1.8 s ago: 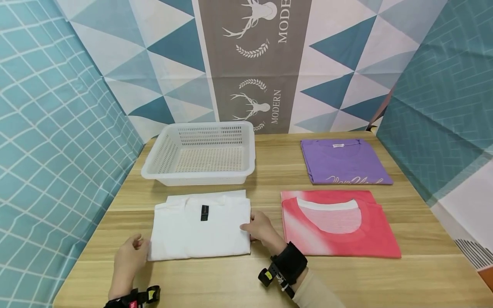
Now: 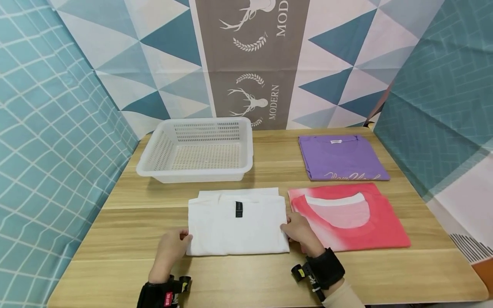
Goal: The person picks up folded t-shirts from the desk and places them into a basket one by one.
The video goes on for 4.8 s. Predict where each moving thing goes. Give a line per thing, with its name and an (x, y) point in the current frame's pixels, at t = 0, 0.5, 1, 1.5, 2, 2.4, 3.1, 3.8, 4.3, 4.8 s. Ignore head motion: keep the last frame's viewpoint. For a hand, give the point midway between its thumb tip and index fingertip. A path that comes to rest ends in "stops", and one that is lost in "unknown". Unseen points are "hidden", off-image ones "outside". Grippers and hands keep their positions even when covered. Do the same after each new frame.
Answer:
left hand: (184, 239) (192, 240) (192, 228) (196, 215) (199, 218) (199, 208) (203, 210) (203, 209) (201, 212) (196, 212)
right hand: (281, 230) (287, 229) (284, 216) (281, 210) (277, 208) (279, 201) (275, 201) (280, 202) stops

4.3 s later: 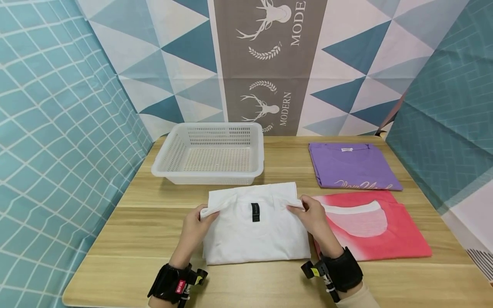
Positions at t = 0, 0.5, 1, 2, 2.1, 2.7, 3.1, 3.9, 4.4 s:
white folded t-shirt: (255, 226) (254, 220) (252, 215) (240, 201) (239, 199) (221, 187) (217, 182) (213, 168) (208, 158)
left hand: (212, 213) (207, 212) (201, 209) (187, 193) (184, 191) (167, 179) (163, 175) (158, 160) (153, 149)
right hand: (293, 210) (292, 209) (292, 202) (285, 188) (283, 186) (268, 175) (265, 170) (258, 156) (254, 145)

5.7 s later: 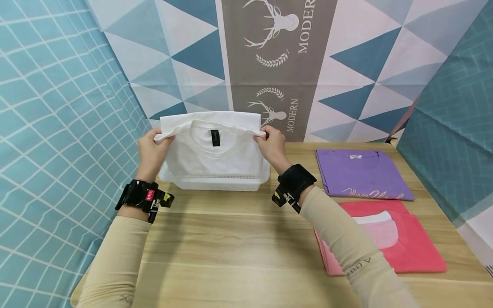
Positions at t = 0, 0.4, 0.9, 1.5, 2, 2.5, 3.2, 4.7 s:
white folded t-shirt: (213, 147) (214, 152) (216, 157) (215, 160) (216, 161) (218, 161) (217, 165) (221, 164)
left hand: (164, 135) (168, 141) (173, 151) (173, 160) (181, 162) (182, 163) (182, 164) (282, 210)
right hand: (253, 135) (251, 142) (250, 153) (246, 157) (245, 160) (243, 161) (242, 162) (314, 187)

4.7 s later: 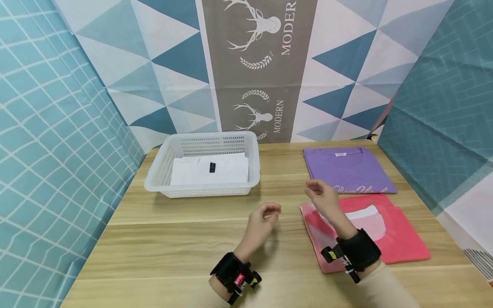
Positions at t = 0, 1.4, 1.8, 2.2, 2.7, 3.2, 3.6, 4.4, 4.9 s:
pink folded t-shirt: (364, 231) (355, 232) (354, 232) (350, 233) (342, 234) (332, 235) (332, 235) (299, 244) (295, 245)
left hand: (275, 212) (308, 228) (309, 227) (305, 229) (294, 230) (281, 230) (277, 227) (245, 234) (241, 231)
right hand: (304, 187) (401, 227) unknown

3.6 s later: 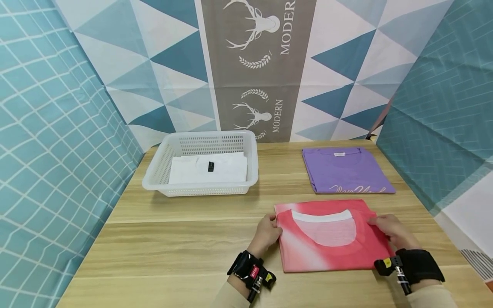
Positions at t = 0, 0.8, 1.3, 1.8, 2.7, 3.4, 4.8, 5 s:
pink folded t-shirt: (329, 234) (296, 243) (292, 245) (277, 243) (275, 243) (276, 242) (271, 228) (271, 225)
left hand: (274, 226) (242, 233) (238, 230) (222, 231) (225, 230) (225, 227) (215, 217) (214, 216)
right hand: (369, 225) (336, 232) (330, 233) (315, 232) (307, 228) (307, 223) (310, 217) (310, 215)

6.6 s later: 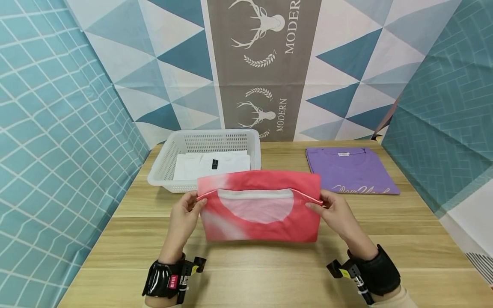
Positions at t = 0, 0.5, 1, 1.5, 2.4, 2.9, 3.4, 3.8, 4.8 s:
pink folded t-shirt: (260, 207) (253, 202) (244, 195) (236, 191) (222, 179) (213, 170) (206, 163) (203, 157) (202, 146)
left hand: (199, 198) (191, 193) (182, 187) (172, 182) (158, 170) (148, 161) (142, 153) (139, 145) (143, 135)
right hand: (304, 202) (298, 196) (290, 190) (281, 185) (268, 173) (258, 164) (252, 156) (249, 148) (245, 139)

